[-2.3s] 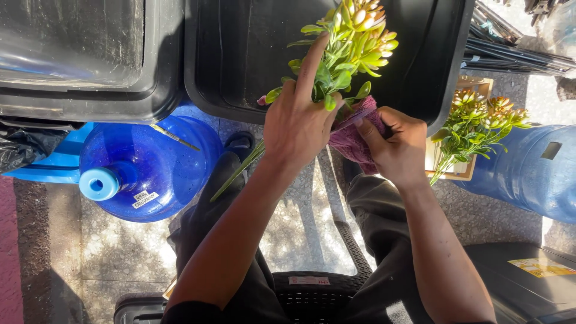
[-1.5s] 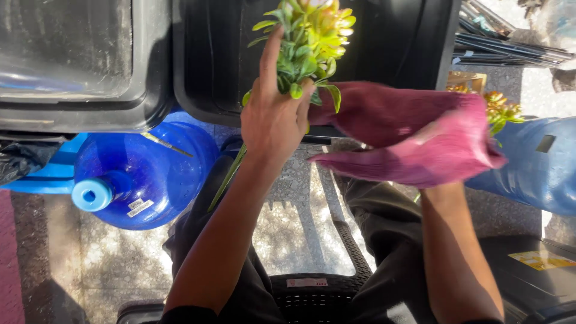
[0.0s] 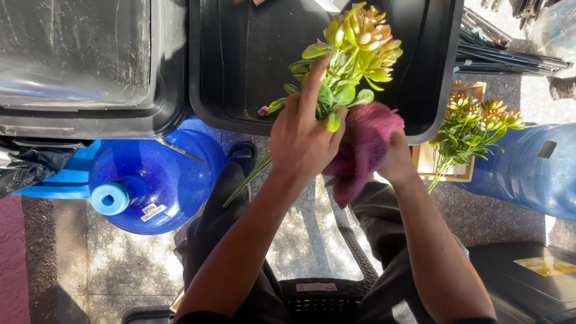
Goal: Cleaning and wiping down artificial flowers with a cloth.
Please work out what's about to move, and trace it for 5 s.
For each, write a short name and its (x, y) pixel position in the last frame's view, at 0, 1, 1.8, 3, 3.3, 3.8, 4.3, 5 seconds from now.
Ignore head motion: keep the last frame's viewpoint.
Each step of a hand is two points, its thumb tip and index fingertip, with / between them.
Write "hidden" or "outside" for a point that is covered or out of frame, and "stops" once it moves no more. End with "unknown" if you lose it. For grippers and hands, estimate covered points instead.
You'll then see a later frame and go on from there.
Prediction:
artificial flower bunch with green leaves: (338, 74) (328, 82) (336, 87) (351, 96) (340, 88) (328, 83) (353, 95) (342, 95)
pink cleaning cloth: (364, 146) (380, 146) (384, 140) (397, 126) (412, 136) (412, 122) (377, 132) (402, 137)
left hand: (343, 107)/(327, 102) (329, 116)/(321, 112) (334, 121)/(332, 118) (340, 134)/(342, 127) (339, 126)/(341, 119) (330, 114)/(320, 101) (348, 133)/(351, 125) (321, 136)/(341, 135)
right hand: (356, 141)/(359, 122) (363, 144)/(365, 114) (357, 137)/(355, 117) (408, 112)/(399, 98) (420, 119)/(413, 108) (433, 107)/(428, 98) (378, 115)/(369, 107) (468, 126)/(409, 87)

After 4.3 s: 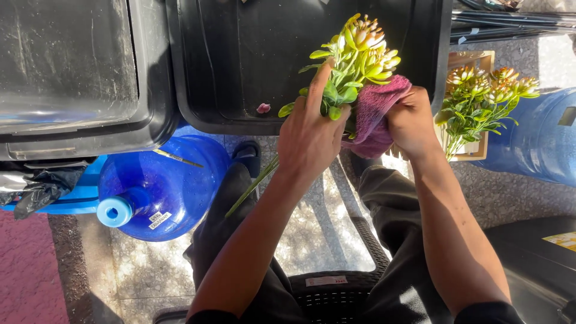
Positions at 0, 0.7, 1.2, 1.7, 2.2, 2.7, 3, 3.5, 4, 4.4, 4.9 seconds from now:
artificial flower bunch with green leaves: (344, 79) (332, 81) (333, 80) (341, 82) (341, 79) (330, 80) (327, 84) (323, 88) (304, 78) (314, 82) (320, 80)
pink cleaning cloth: (373, 115) (397, 119) (408, 121) (366, 121) (370, 125) (364, 125) (350, 126) (338, 120) (355, 115) (371, 112) (348, 118)
left hand: (342, 120)/(344, 111) (315, 125)/(334, 123) (315, 125)/(332, 121) (323, 124)/(336, 120) (344, 120)/(344, 108) (330, 119)/(331, 112) (325, 123)/(326, 116) (324, 122)/(329, 111) (306, 115)/(312, 106) (318, 116)/(321, 109) (324, 121)/(325, 110)
right hand: (373, 98)/(363, 90) (465, 101)/(401, 64) (379, 118)/(367, 88) (351, 126)/(350, 114) (362, 117)/(356, 111) (360, 119)/(352, 114) (348, 130)/(338, 122) (328, 136)/(326, 117) (342, 127)/(341, 108) (380, 97)/(375, 87) (341, 112)/(332, 104)

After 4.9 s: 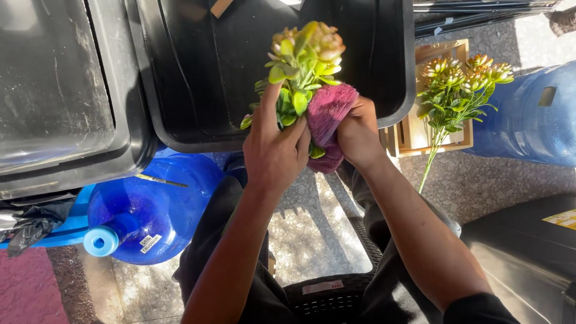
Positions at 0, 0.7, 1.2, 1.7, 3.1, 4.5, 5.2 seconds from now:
artificial flower bunch with green leaves: (295, 86) (302, 90) (306, 88) (308, 80) (300, 81) (299, 86) (295, 91)
pink cleaning cloth: (329, 119) (336, 101) (345, 103) (356, 103) (422, 95) (355, 108) (349, 113)
left hand: (305, 125)/(304, 114) (310, 139)/(317, 122) (314, 126)/(320, 116) (314, 117)/(311, 109) (303, 112)/(292, 107) (309, 132)/(309, 123) (297, 123)/(292, 87)
right hand: (322, 114)/(312, 107) (321, 123)/(322, 109) (329, 105)/(331, 92) (344, 102)/(344, 88) (392, 83)/(371, 68) (331, 117)/(333, 87) (342, 91)/(325, 76)

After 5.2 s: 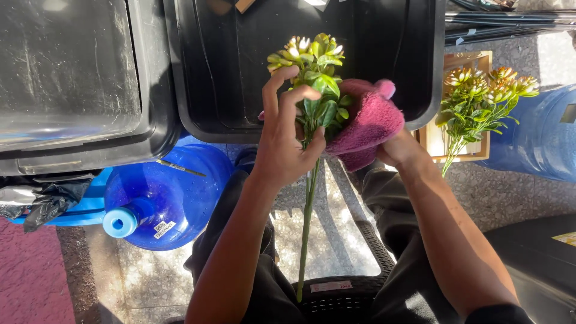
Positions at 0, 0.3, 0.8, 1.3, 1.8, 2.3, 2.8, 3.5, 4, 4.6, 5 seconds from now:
artificial flower bunch with green leaves: (315, 97) (316, 97) (330, 78) (329, 76) (311, 86) (315, 94) (310, 95) (326, 91) (297, 67) (316, 50) (317, 54)
pink cleaning cloth: (367, 121) (359, 123) (375, 112) (376, 113) (377, 98) (388, 105) (388, 100) (403, 100) (324, 151) (324, 143) (318, 150)
left hand: (316, 129)/(316, 94) (329, 132)/(338, 114) (322, 117)/(302, 82) (326, 115)/(323, 106) (326, 119)/(323, 117) (337, 121)/(331, 122) (326, 126)/(324, 124) (350, 118)/(346, 114) (315, 103)/(309, 92) (303, 97)/(295, 89) (316, 100)/(301, 80)
right hand: (362, 100)/(345, 84) (353, 105)/(343, 91) (381, 90)/(361, 79) (382, 83)/(365, 68) (335, 139)/(344, 98) (368, 99)/(365, 74) (397, 88)/(389, 83) (416, 77)/(405, 73) (310, 172)/(301, 160) (318, 152)/(311, 147) (307, 161)/(300, 146)

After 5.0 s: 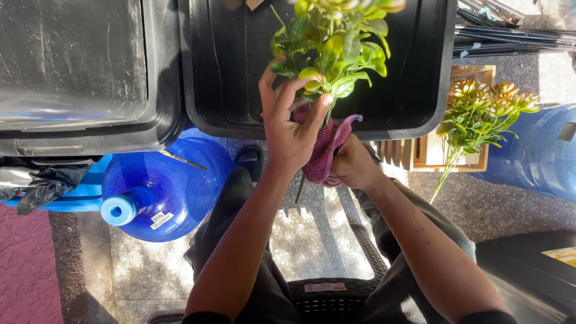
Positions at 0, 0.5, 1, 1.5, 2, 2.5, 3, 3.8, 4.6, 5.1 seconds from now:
artificial flower bunch with green leaves: (333, 52) (334, 59) (329, 58) (367, 69) (302, 52) (356, 51) (357, 56) (332, 65) (343, 70) (330, 68)
pink cleaning cloth: (324, 148) (326, 149) (422, 108) (420, 106) (338, 153) (334, 152) (343, 158) (397, 97) (379, 116) (412, 108)
left hand: (328, 97)/(315, 76) (332, 104)/(330, 90) (328, 100)/(331, 91) (360, 121)/(362, 114) (317, 99)/(314, 94) (309, 95)/(284, 77) (342, 108)/(344, 91) (334, 111)/(327, 98) (338, 122)/(332, 111) (341, 116)/(328, 110)
right hand: (313, 158)/(307, 143) (317, 166)/(314, 148) (444, 93)/(398, 89) (416, 91)/(406, 86) (333, 188)/(315, 154) (323, 156)/(308, 125) (327, 173)/(324, 124) (359, 119)/(378, 92) (362, 112)/(371, 90) (381, 117)/(382, 103)

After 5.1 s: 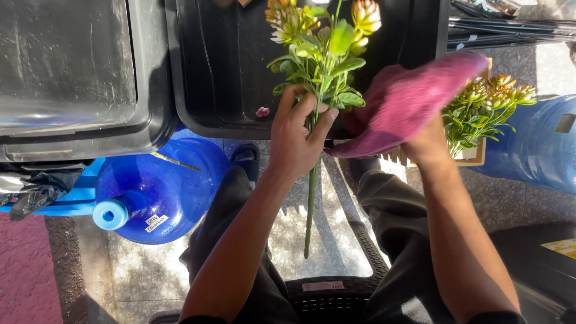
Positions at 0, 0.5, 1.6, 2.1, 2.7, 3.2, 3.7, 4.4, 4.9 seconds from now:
artificial flower bunch with green leaves: (322, 65) (334, 69) (323, 71) (345, 73) (334, 69) (346, 77) (330, 86) (318, 90) (313, 92)
pink cleaning cloth: (407, 103) (379, 108) (368, 115) (404, 105) (429, 94) (407, 94) (396, 104) (396, 106) (378, 110)
left hand: (334, 113)/(322, 107) (337, 123)/(327, 115) (328, 121)/(322, 113) (346, 125)/(335, 120) (333, 121)/(324, 117) (337, 133)/(328, 130) (324, 128)/(324, 109) (341, 113)/(346, 117) (345, 114)/(349, 111)
right hand: (376, 114)/(376, 100) (365, 110)/(375, 82) (345, 126)/(350, 97) (440, 73)/(412, 68) (390, 89)/(409, 61) (383, 93)/(396, 60) (409, 90)/(399, 79) (383, 110)/(383, 89) (358, 118)/(359, 95)

